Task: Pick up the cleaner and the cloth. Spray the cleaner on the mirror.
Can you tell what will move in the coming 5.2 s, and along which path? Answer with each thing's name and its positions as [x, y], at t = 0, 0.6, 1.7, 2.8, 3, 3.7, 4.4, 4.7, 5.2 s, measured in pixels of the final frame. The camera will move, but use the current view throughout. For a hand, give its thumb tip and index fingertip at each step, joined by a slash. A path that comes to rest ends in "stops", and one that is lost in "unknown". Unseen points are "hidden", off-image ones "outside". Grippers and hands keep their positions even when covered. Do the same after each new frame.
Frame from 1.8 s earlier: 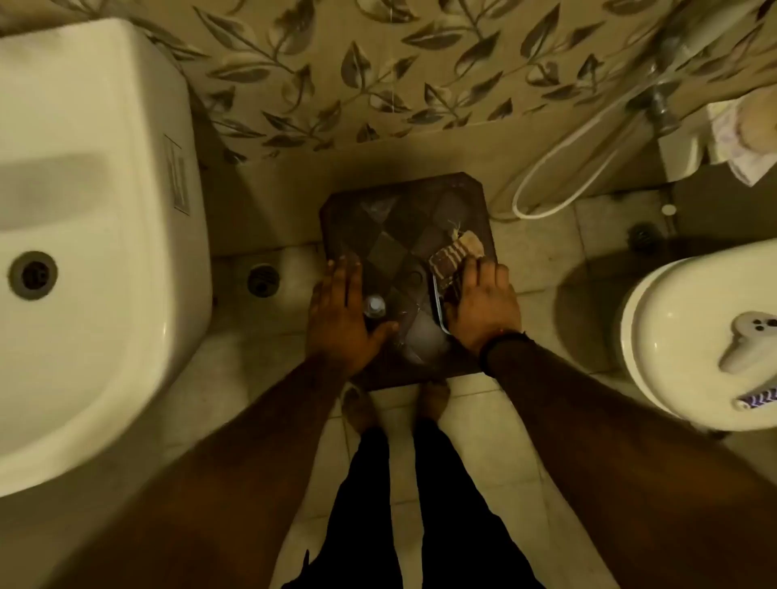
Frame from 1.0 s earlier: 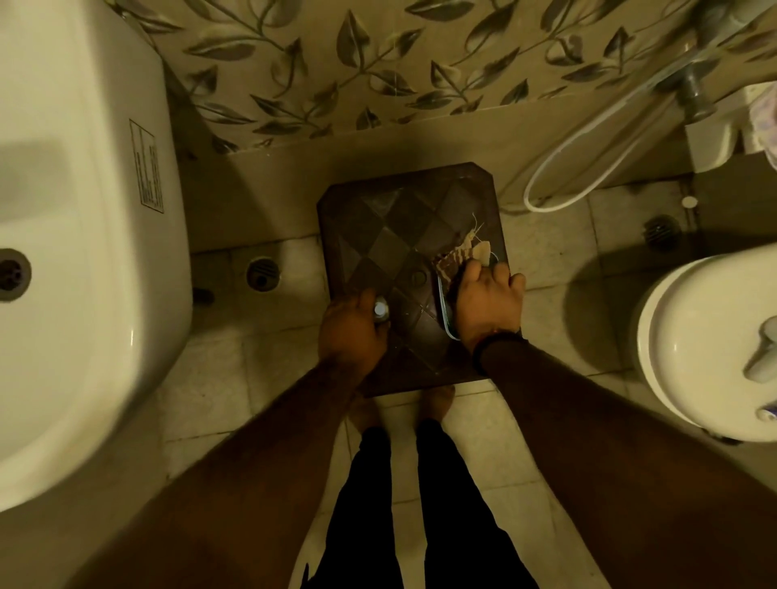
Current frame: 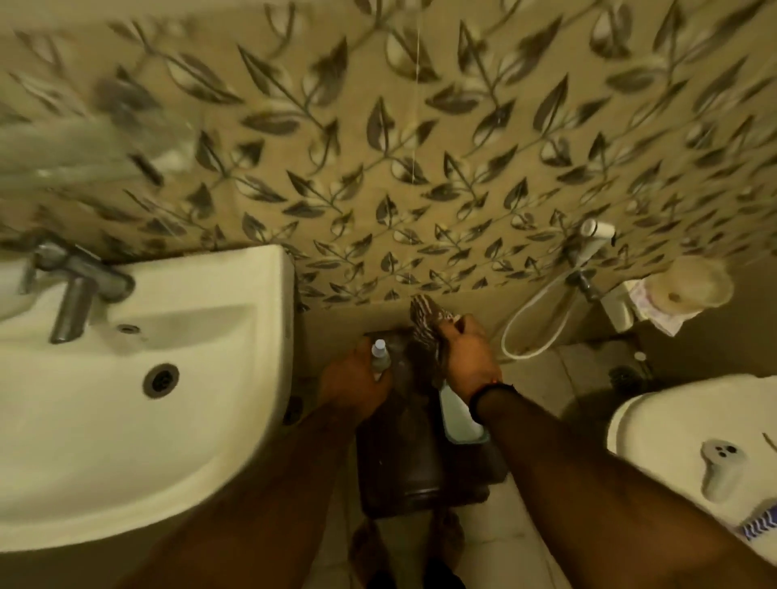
small clear spray bottle with blue cap: [380, 359] [284, 183] hidden hidden hidden hidden hidden hidden hidden
brown striped cloth: [431, 319] [383, 85] outside hidden hidden hidden hidden hidden hidden
left hand: [389, 366]/[376, 354] [311, 199]/[285, 164] unknown
right hand: [429, 341]/[427, 327] [356, 127]/[375, 124] outside unknown

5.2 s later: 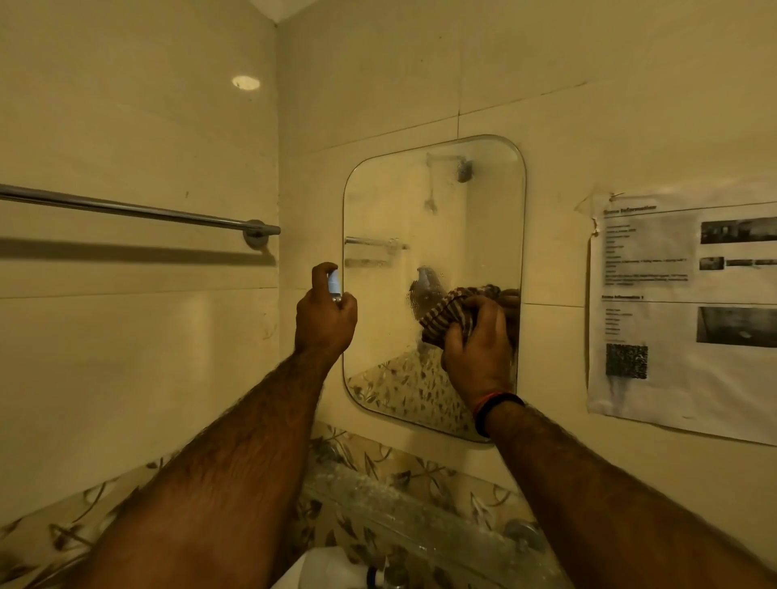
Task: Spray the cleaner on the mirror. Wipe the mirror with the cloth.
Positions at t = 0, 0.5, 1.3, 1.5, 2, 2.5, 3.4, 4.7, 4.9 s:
small clear spray bottle with blue cap: [335, 289] [330, 351] [384, 389] [416, 390] [455, 381] [453, 369] [403, 336] [378, 381] [371, 404]
brown striped cloth: [450, 313] [454, 325] [478, 330] [503, 331] [547, 330] [547, 319] [467, 169] [459, 203] [460, 218]
left hand: [346, 293]/[333, 269] [339, 352]/[327, 332] [394, 393]/[385, 364] [424, 394]/[418, 367] [465, 385]/[458, 353] [463, 374]/[451, 338] [416, 336]/[398, 307] [396, 383]/[372, 359] [396, 410]/[368, 388]
right hand: [457, 321]/[464, 300] [461, 334]/[469, 312] [486, 341]/[494, 316] [517, 340]/[526, 315] [560, 340]/[571, 315] [560, 328]/[567, 297] [482, 195]/[475, 146] [472, 218]/[470, 182] [474, 236]/[470, 199]

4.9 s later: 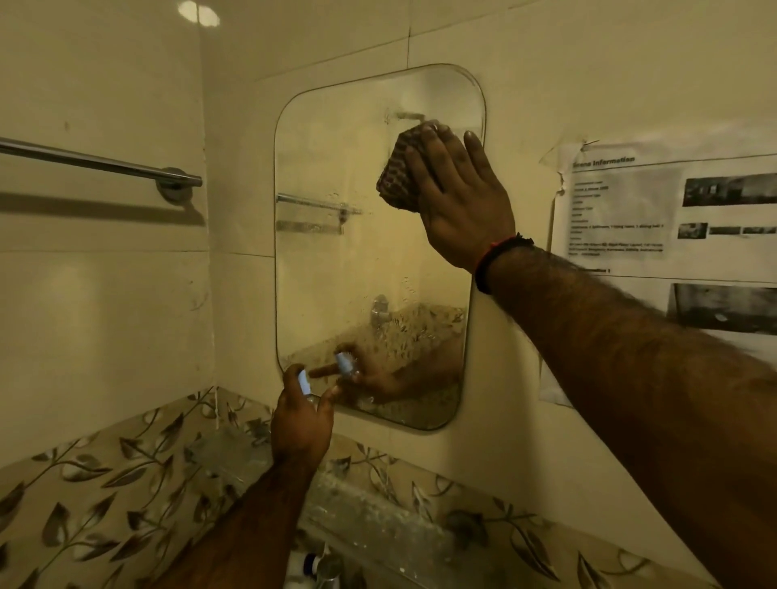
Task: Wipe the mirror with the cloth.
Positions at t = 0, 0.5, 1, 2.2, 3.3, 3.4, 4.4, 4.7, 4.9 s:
small clear spray bottle with blue cap: [305, 387] [314, 386] [313, 387] [290, 393] [312, 354] [312, 346] [303, 290] [308, 297] [307, 308]
brown striped cloth: [404, 169] [399, 249] [391, 326] [385, 417] [400, 292] [395, 261] [373, 115] [361, 130] [352, 160]
left hand: [334, 394]/[302, 369] [337, 389]/[309, 364] [336, 388]/[308, 364] [313, 395]/[284, 371] [339, 357]/[311, 328] [338, 349]/[309, 320] [326, 291]/[296, 262] [332, 299]/[301, 270] [330, 310]/[300, 282]
right hand: [421, 191]/[417, 145] [424, 274]/[409, 229] [408, 351]/[399, 312] [412, 440]/[380, 409] [413, 311]/[402, 273] [438, 275]/[402, 239] [405, 146]/[379, 89] [385, 158]/[369, 109] [378, 187]/[356, 140]

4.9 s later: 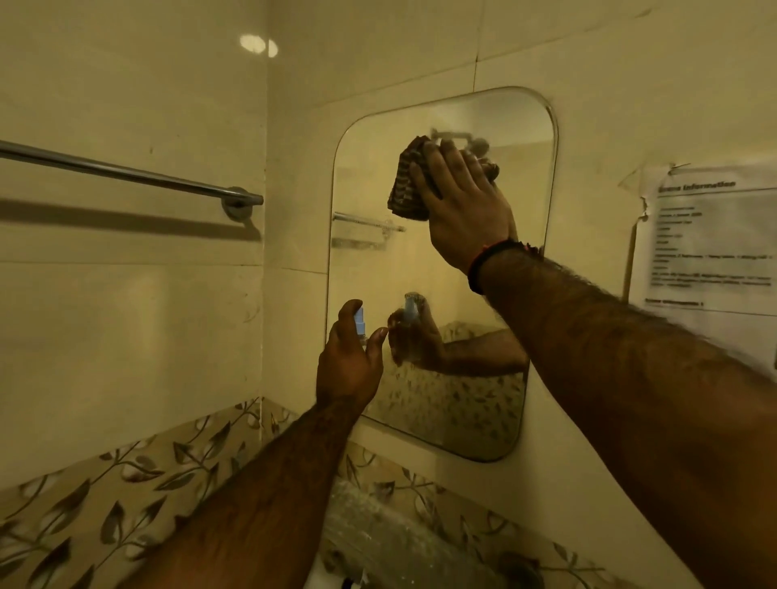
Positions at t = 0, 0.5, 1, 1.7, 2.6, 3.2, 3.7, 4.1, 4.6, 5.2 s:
small clear spray bottle with blue cap: [361, 327] [349, 380] [354, 425] [354, 450] [345, 419] [339, 341] [338, 287] [339, 254] [319, 243] [310, 267]
brown striped cloth: [413, 181] [393, 278] [387, 371] [390, 437] [390, 429] [362, 320] [362, 233] [370, 176] [360, 141] [340, 155]
left hand: [384, 329]/[355, 300] [371, 382]/[345, 353] [375, 426]/[350, 398] [372, 454]/[348, 422] [366, 422]/[341, 391] [360, 345]/[333, 317] [360, 289]/[332, 262] [360, 254]/[330, 225] [342, 245]/[312, 216] [332, 270]/[303, 243]
right hand: [438, 208]/[419, 161] [422, 306]/[398, 262] [410, 399]/[389, 359] [405, 457]/[390, 438] [408, 445]/[385, 418] [387, 364]/[366, 302] [394, 248]/[362, 205] [397, 190]/[372, 144] [390, 160]/[373, 112] [368, 176]/[351, 132]

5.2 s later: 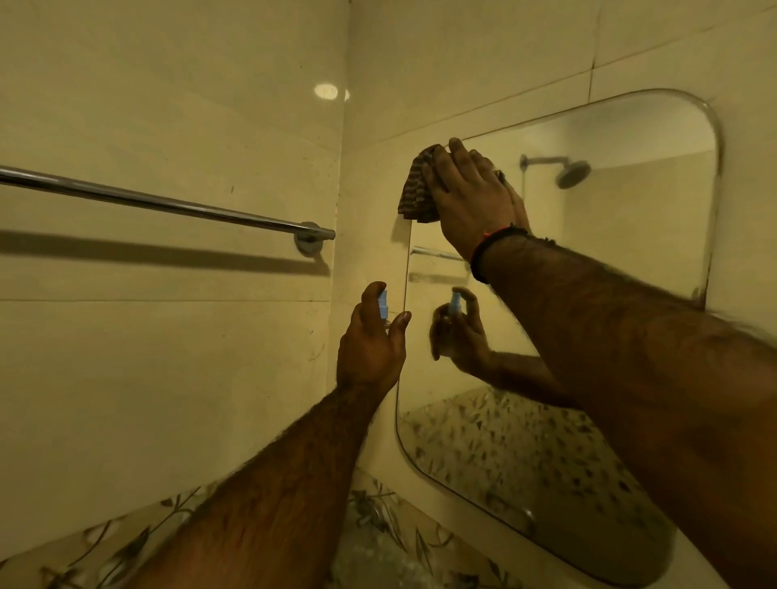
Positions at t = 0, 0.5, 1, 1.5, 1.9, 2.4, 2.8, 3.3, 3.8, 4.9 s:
small clear spray bottle with blue cap: [384, 308] [385, 359] [379, 406] [378, 437] [385, 460] [394, 470] [438, 491] [490, 506] [532, 484] [523, 313]
brown striped cloth: [420, 186] [407, 243] [397, 319] [392, 407] [400, 444] [431, 494] [478, 535] [548, 565] [599, 533] [587, 190]
left hand: [409, 313]/[377, 282] [409, 364]/[379, 333] [402, 410]/[375, 380] [399, 442]/[373, 409] [399, 463]/[377, 428] [414, 473]/[389, 437] [460, 495]/[430, 455] [517, 513]/[483, 465] [562, 494]/[524, 439] [551, 319]/[516, 274]
right hand: [451, 207]/[433, 160] [434, 261]/[413, 219] [422, 336]/[400, 299] [408, 431]/[393, 392] [420, 470]/[403, 434] [449, 508]/[427, 476] [499, 552]/[469, 513] outside/[537, 543] [630, 539]/[583, 492] [637, 210]/[613, 146]

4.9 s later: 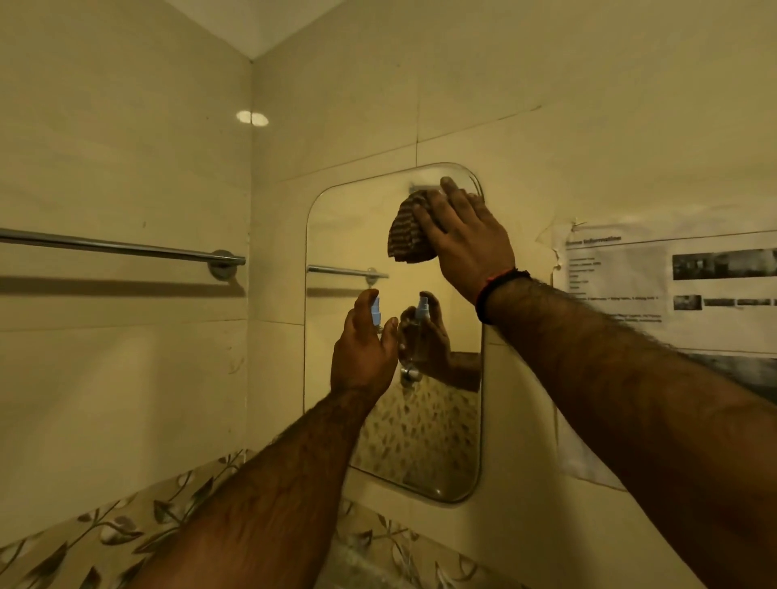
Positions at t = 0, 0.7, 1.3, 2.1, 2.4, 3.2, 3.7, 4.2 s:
small clear spray bottle with blue cap: [376, 316] [328, 324] [306, 326] [288, 354] [290, 369] [287, 397] [291, 407] [316, 409]
brown striped cloth: [413, 228] [368, 193] [327, 205] [301, 268] [297, 302] [298, 395] [323, 454] [358, 474]
left hand: [395, 319]/[371, 288] [346, 327]/[323, 300] [324, 329]/[299, 301] [306, 354]/[283, 331] [306, 368]/[285, 345] [302, 395]/[280, 370] [308, 407]/[286, 381] [335, 408]/[313, 381]
right hand: [445, 242]/[424, 200] [393, 214]/[383, 166] [347, 222]/[336, 181] [319, 282]/[303, 246] [315, 314]/[298, 280] [315, 425]/[295, 391] [331, 452]/[306, 423] [373, 474]/[343, 444]

